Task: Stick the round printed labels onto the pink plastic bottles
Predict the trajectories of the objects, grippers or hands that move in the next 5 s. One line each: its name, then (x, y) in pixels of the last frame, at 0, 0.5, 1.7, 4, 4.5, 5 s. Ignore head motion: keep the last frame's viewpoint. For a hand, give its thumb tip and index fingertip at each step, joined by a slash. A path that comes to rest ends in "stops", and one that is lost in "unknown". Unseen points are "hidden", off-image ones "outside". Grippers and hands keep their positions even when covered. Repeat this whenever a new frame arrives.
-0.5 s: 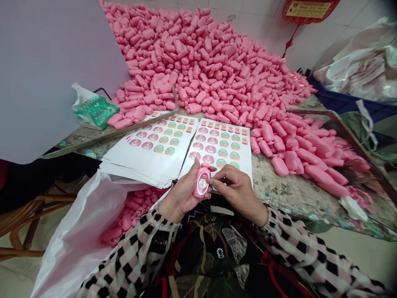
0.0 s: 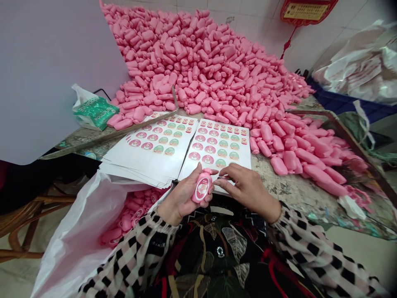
sheet of round printed labels: (218, 153) (218, 153) (218, 153) hidden hidden (154, 143)
left hand: (202, 165)/(215, 174) (198, 164)/(220, 180) (140, 192)/(139, 188) unknown
right hand: (217, 184)/(217, 177) (207, 181)/(212, 170) (277, 163)/(277, 161) (231, 196)/(223, 184) (282, 173)/(283, 166) (275, 170)/(280, 165)

